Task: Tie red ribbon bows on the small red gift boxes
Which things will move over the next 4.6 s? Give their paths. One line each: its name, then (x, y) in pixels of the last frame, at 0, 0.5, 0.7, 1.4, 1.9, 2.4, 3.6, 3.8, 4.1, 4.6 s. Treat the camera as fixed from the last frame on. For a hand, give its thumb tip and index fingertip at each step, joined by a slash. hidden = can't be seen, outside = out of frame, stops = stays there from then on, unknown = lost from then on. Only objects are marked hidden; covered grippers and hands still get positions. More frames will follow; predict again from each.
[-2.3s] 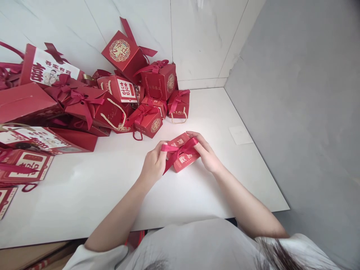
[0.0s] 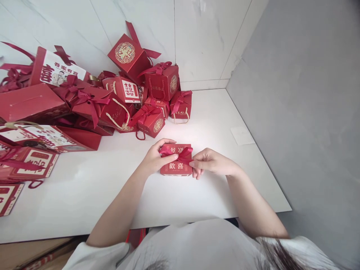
small red gift box with ribbon bow: (177, 160) (177, 160) (179, 158) (184, 145) (182, 141) (185, 136) (179, 149) stops
left hand: (178, 155)/(175, 144) (160, 175)/(168, 141) unknown
right hand: (189, 164)/(196, 175) (202, 181)/(192, 157) (190, 176)/(180, 147) (191, 157)/(190, 130) (191, 152)/(195, 128) (190, 152)/(196, 128) (186, 165)/(186, 137) stops

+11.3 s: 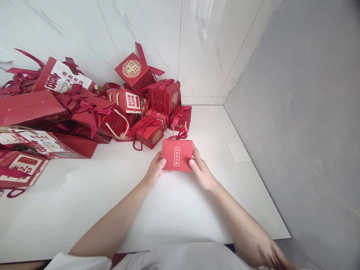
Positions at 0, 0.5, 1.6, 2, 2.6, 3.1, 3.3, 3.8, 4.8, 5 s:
small red gift box with ribbon bow: (177, 154) (178, 157) (178, 158) (182, 147) (178, 150) (179, 150) (179, 150) (180, 146) (172, 148) (171, 151)
left hand: (164, 157)/(170, 152) (165, 161)/(168, 154) (163, 165)/(169, 151) (177, 166)/(165, 144) (163, 154)/(167, 147) (164, 155)/(167, 148) (164, 155)/(167, 148) (173, 163)/(164, 145) (153, 154)/(167, 147) (147, 157)/(170, 151)
right hand: (189, 159)/(189, 141) (188, 162)/(191, 142) (189, 164)/(192, 141) (185, 160)/(203, 137) (188, 158)/(192, 138) (189, 158)/(192, 139) (188, 157)/(192, 139) (183, 164)/(196, 138) (181, 171)/(190, 140) (180, 175)/(189, 142)

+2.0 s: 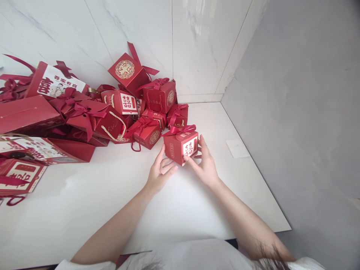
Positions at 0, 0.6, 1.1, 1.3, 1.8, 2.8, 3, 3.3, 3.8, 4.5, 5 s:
small red gift box with ribbon bow: (181, 146) (176, 150) (177, 150) (177, 150) (178, 146) (170, 148) (169, 151) (180, 149) (182, 147) stops
left hand: (176, 165)/(164, 144) (162, 155)/(166, 147) (163, 155)/(166, 147) (162, 155)/(165, 147) (172, 163)/(162, 145) (151, 155)/(165, 147) (145, 158)/(168, 151) (154, 156)/(165, 148) (157, 157)/(168, 156) (159, 157)/(167, 152) (159, 157)/(167, 150)
right hand: (184, 159)/(201, 135) (186, 157)/(189, 136) (187, 157)/(189, 137) (187, 156)/(190, 137) (181, 163)/(194, 136) (180, 170)/(188, 139) (179, 174)/(187, 141) (191, 158)/(185, 151) (196, 152)/(184, 160) (193, 153)/(184, 158) (197, 150)/(186, 160)

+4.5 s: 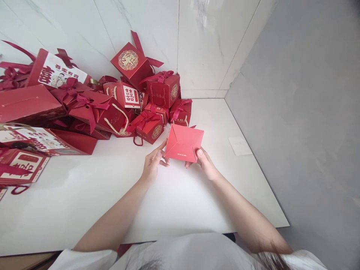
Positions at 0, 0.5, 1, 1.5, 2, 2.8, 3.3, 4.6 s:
small red gift box with ribbon bow: (184, 143) (186, 141) (175, 143) (179, 151) (178, 151) (174, 149) (174, 149) (177, 147)
left hand: (161, 151)/(169, 146) (161, 151)/(169, 145) (158, 148)/(166, 147) (162, 148)/(165, 141) (162, 152)/(172, 148) (156, 147)/(170, 147) (157, 147)/(170, 146) (177, 169)/(165, 137)
right hand: (196, 148)/(186, 153) (200, 145)/(188, 155) (186, 163)/(190, 137) (181, 169)/(191, 138) (181, 169)/(197, 135) (184, 167)/(192, 136) unknown

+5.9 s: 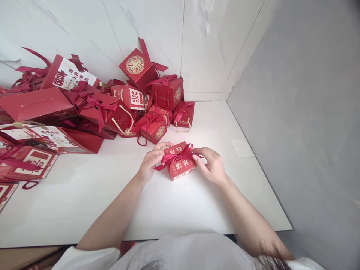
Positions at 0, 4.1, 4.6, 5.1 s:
large brown cardboard box: (28, 259) hidden outside outside
right hand: (194, 156)/(192, 154) outside (40, 266)/(35, 239) (178, 114)/(187, 97)

